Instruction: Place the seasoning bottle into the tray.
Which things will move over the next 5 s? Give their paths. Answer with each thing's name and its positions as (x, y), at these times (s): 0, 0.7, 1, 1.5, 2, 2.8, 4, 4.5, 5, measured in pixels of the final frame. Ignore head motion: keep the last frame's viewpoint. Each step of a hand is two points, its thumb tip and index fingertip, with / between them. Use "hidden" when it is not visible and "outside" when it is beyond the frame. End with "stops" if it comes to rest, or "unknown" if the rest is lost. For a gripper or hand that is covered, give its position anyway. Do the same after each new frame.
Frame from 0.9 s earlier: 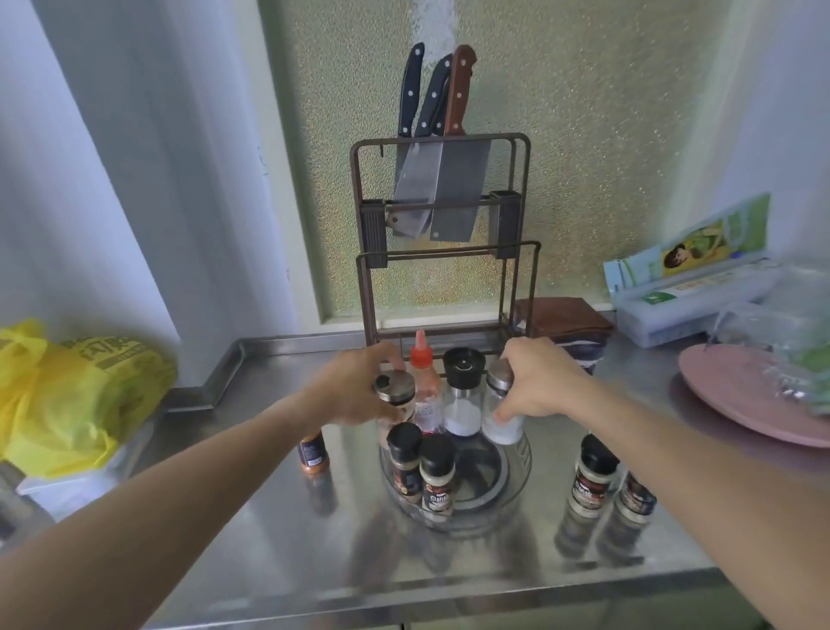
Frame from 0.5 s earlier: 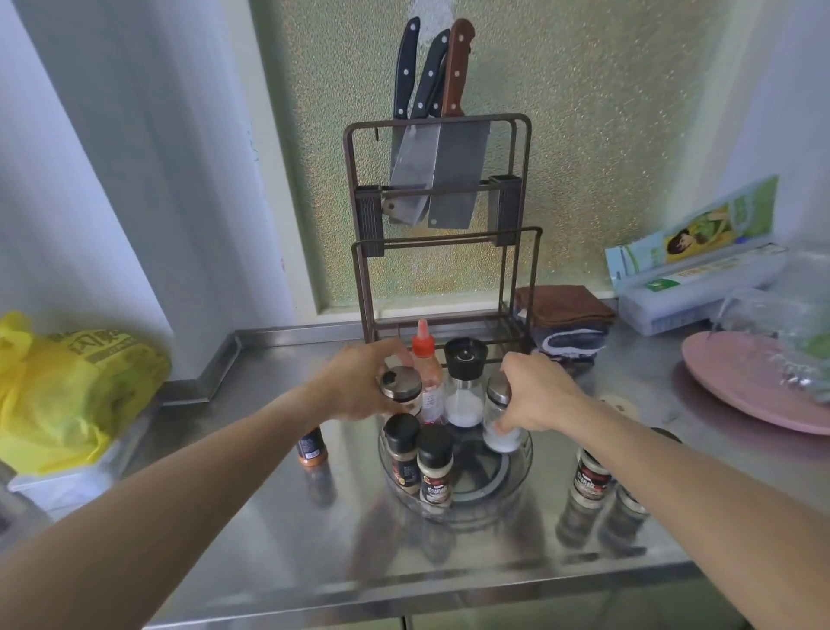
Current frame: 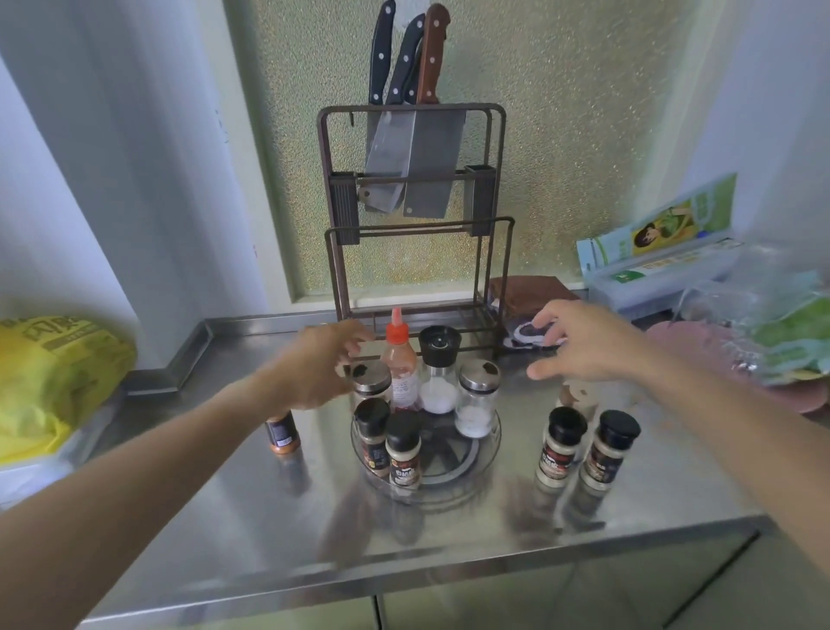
beige-capped salt bottle: (576, 403) (571, 372) (568, 358) (469, 440) stops
black-capped jar of orange spice: (281, 430) (281, 430) (281, 430) (281, 430) (273, 424) (442, 426) (431, 452) stops
black-capped spice jar with red label: (560, 448) (560, 448) (560, 448) (560, 448) (560, 448) (560, 448) (565, 455) (436, 314) (406, 390)
black-capped spice jar with dark label: (606, 452) (606, 452) (606, 452) (606, 452) (606, 452) (606, 452) (613, 455) (476, 302) (433, 382)
left hand: (352, 388)/(370, 340) (553, 382)/(559, 391) (491, 326)/(527, 321) (369, 381)/(385, 380) (281, 426)/(290, 386) (443, 416)/(459, 384) (566, 436)/(563, 410) (445, 295)/(438, 267) (415, 389)/(409, 375)
right hand: (524, 380)/(533, 328) (572, 405)/(589, 411) (555, 341)/(582, 339) (457, 424)/(480, 395) (476, 406)/(499, 370) (520, 401)/(523, 380) (608, 451)/(606, 410) (467, 300)/(467, 256) (438, 381)/(429, 356)

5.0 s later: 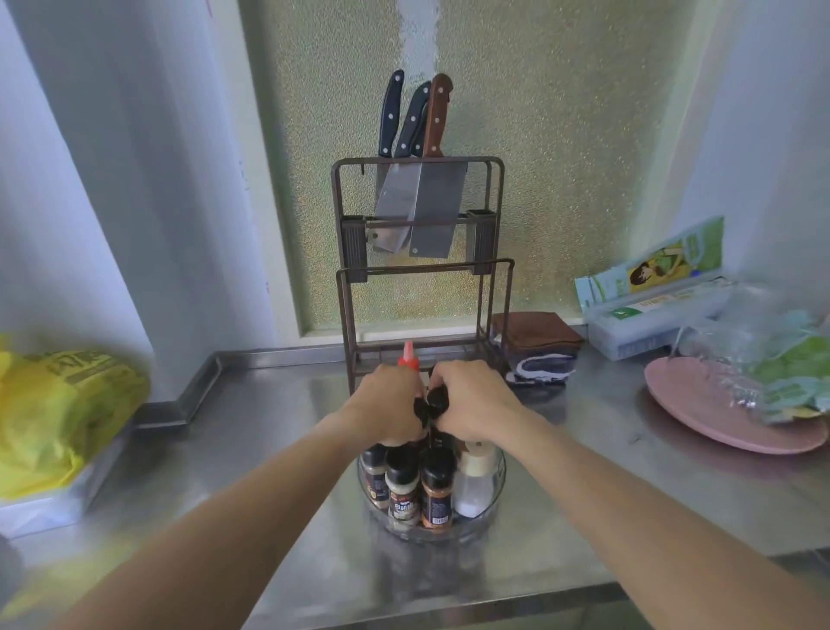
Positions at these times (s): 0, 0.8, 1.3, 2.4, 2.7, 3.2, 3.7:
round clear tray: (431, 501) (431, 501) (430, 505) (303, 495) (237, 447) (257, 414) (257, 414)
steel-lidded glass shaker: (378, 416) (378, 416) (378, 416) (257, 408) (193, 380) (220, 361) (221, 362)
steel-lidded glass shaker of white powder: (487, 426) (487, 426) (487, 426) (344, 399) (271, 365) (285, 347) (286, 347)
beige-capped salt bottle: (475, 481) (475, 481) (475, 481) (340, 451) (266, 409) (280, 383) (282, 383)
black-capped jar of orange spice: (437, 491) (437, 491) (437, 491) (312, 473) (242, 428) (258, 399) (260, 398)
black-capped spice jar with red label: (412, 426) (407, 432) (407, 432) (285, 419) (216, 385) (239, 364) (240, 365)
black-capped spice jar with dark label: (438, 418) (439, 426) (439, 426) (313, 409) (244, 376) (262, 356) (263, 357)
squeeze bottle with red nozzle: (409, 357) (409, 357) (409, 357) (177, 377) (114, 335) (174, 317) (182, 322)
black-topped salt grinder: (450, 410) (450, 410) (450, 410) (298, 372) (227, 342) (251, 327) (253, 329)
black-capped jar of dark spice: (376, 474) (376, 474) (376, 474) (243, 462) (176, 422) (207, 392) (211, 392)
black-capped jar of pale spice: (403, 488) (403, 488) (403, 488) (282, 477) (215, 434) (236, 405) (239, 404)
left hand: (421, 425)/(415, 411) (396, 368)/(385, 383) (355, 482)/(365, 470) (222, 472)/(255, 449) (163, 437)/(199, 426) (193, 407)/(215, 394) (203, 402)/(221, 394)
right hand: (444, 417)/(435, 392) (469, 391)/(470, 381) (496, 486)/(491, 454) (380, 451)/(365, 445) (304, 407)/(294, 414) (318, 386)/(307, 390) (320, 387)/(308, 392)

